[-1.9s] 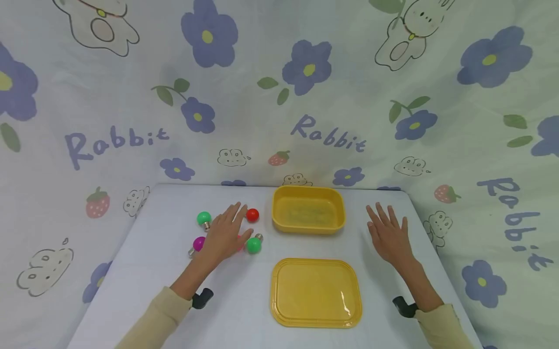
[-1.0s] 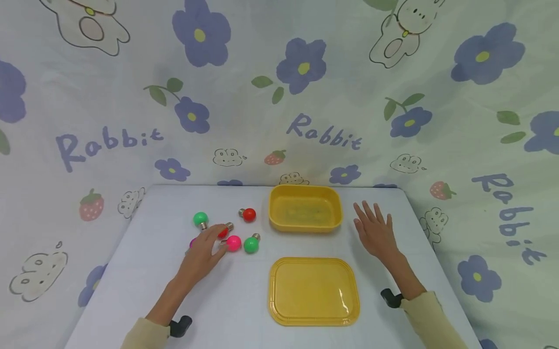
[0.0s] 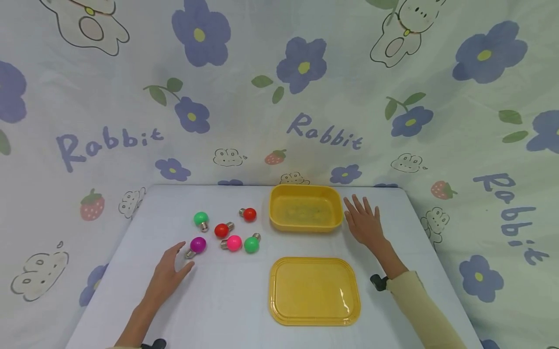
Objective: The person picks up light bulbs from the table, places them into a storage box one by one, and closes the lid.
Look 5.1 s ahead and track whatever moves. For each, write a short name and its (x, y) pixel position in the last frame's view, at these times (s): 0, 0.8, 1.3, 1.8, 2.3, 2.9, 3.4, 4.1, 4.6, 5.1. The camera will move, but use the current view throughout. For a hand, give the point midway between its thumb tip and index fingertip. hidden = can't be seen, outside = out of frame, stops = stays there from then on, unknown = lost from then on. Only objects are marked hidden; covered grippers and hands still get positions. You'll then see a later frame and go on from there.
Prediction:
purple light bulb: (197, 246) (197, 246) (197, 246) (198, 245) (193, 242) (204, 227) (242, 217) (287, 215) (301, 206) (314, 206)
left hand: (177, 256) (178, 253) (179, 251) (179, 252) (175, 249) (186, 235) (224, 223) (272, 218) (286, 210) (300, 209)

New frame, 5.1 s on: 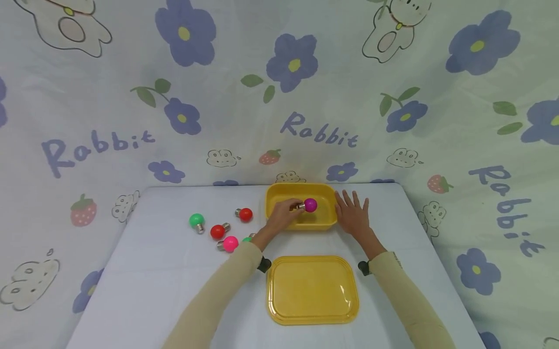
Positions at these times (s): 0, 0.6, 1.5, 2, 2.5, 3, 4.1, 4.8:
purple light bulb: (309, 206) (319, 207) (321, 215) (322, 216) stops
left hand: (296, 208) (305, 208) (308, 215) (307, 218) (307, 218) (306, 217) (276, 196) (211, 205)

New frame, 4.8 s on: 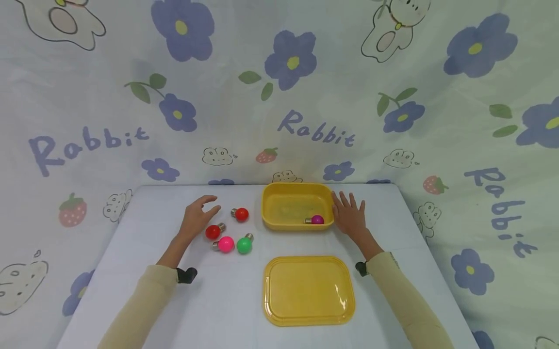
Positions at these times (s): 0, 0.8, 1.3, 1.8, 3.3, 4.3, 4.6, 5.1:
green light bulb: (192, 221) (192, 221) (192, 221) (192, 221) (248, 191) (287, 201) (292, 202) (300, 210)
left hand: (206, 203) (176, 225) (176, 219) (178, 219) (237, 191) (279, 199) (284, 201) (291, 206)

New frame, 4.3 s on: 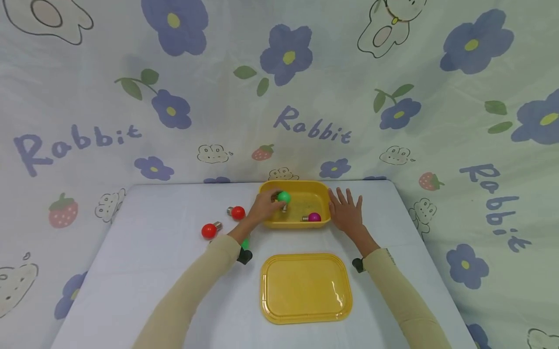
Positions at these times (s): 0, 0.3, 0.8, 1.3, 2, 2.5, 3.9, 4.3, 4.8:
green light bulb: (284, 199) (288, 200) (296, 207) (299, 209) stops
left hand: (275, 197) (280, 199) (288, 204) (290, 208) (290, 207) (280, 201) (201, 215) (197, 226) (198, 230)

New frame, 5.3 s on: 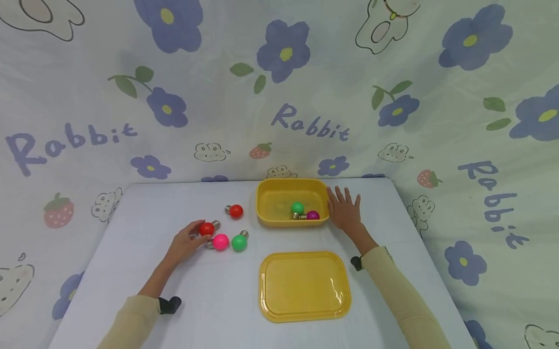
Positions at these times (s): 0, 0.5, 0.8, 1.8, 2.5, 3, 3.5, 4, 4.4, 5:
red light bulb: (207, 229) (207, 228) (206, 227) (230, 210) (270, 204) (279, 199) (283, 199) (284, 201) stops
left hand: (197, 229) (196, 229) (194, 229) (219, 212) (260, 204) (270, 200) (273, 199) (275, 201) stops

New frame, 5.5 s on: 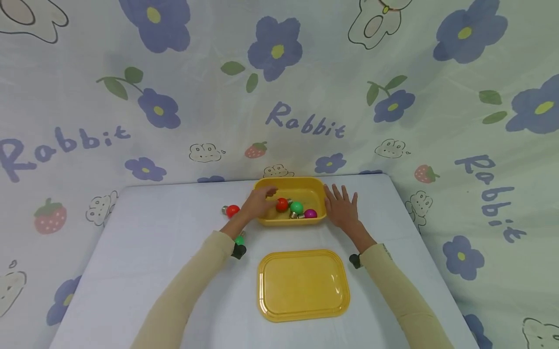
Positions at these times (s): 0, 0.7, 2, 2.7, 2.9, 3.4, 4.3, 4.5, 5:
red light bulb: (231, 210) (231, 210) (231, 210) (231, 212) (230, 211) (235, 199) (270, 191) (273, 189) (277, 188)
left hand: (268, 196) (234, 195) (218, 212) (215, 214) (214, 213) (219, 202) (255, 192) (258, 191) (263, 190)

